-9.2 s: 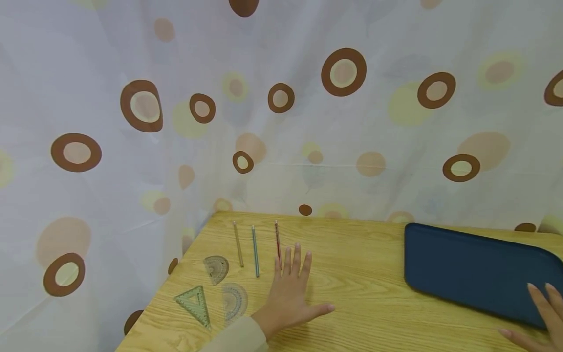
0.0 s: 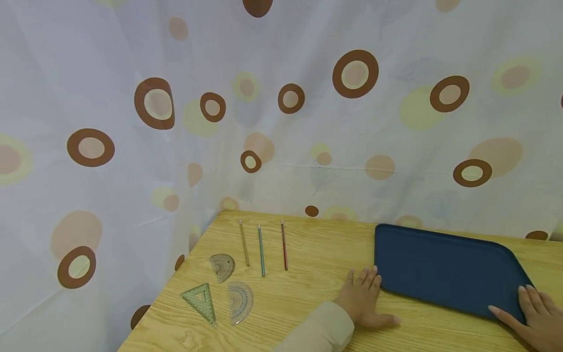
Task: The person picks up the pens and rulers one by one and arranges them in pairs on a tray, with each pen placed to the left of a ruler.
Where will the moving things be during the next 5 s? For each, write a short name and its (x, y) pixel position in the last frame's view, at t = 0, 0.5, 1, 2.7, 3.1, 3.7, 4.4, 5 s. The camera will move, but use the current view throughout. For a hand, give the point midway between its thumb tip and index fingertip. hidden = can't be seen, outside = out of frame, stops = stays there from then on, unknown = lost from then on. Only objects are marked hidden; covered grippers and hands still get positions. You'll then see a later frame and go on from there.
dark blue plastic tray: (449, 269) (442, 268) (434, 267) (417, 264) (414, 264) (410, 263) (407, 264) (404, 263)

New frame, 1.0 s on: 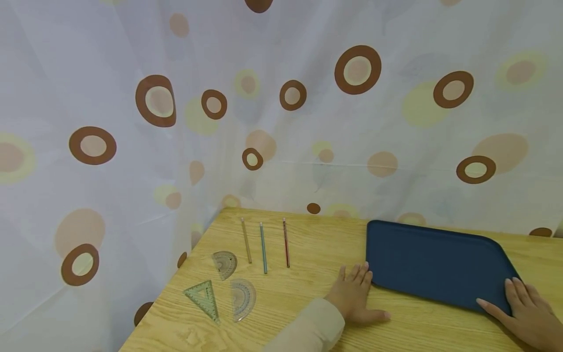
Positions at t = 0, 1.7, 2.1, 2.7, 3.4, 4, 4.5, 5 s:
dark blue plastic tray: (437, 264) (420, 261) (416, 262) (412, 260) (410, 261) (406, 261) (404, 261) (400, 261)
right hand: (479, 309) (471, 280) (464, 278) (464, 278) (461, 278) (458, 277) (455, 277) (450, 277)

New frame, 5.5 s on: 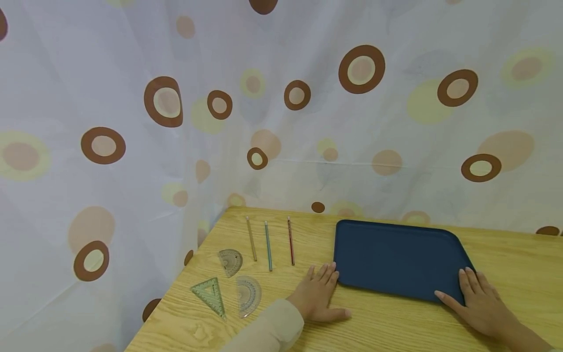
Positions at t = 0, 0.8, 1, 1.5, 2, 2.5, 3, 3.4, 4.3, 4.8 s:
dark blue plastic tray: (400, 259) (394, 260) (392, 260) (387, 261) stops

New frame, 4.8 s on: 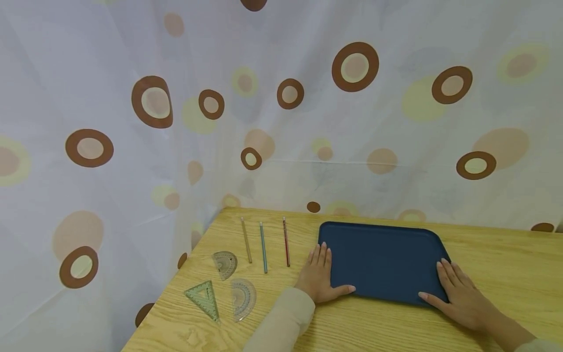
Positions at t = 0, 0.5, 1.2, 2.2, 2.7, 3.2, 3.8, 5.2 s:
dark blue plastic tray: (382, 262) (382, 263) (381, 265) (381, 270) (382, 273) (381, 277) (380, 278) (376, 285)

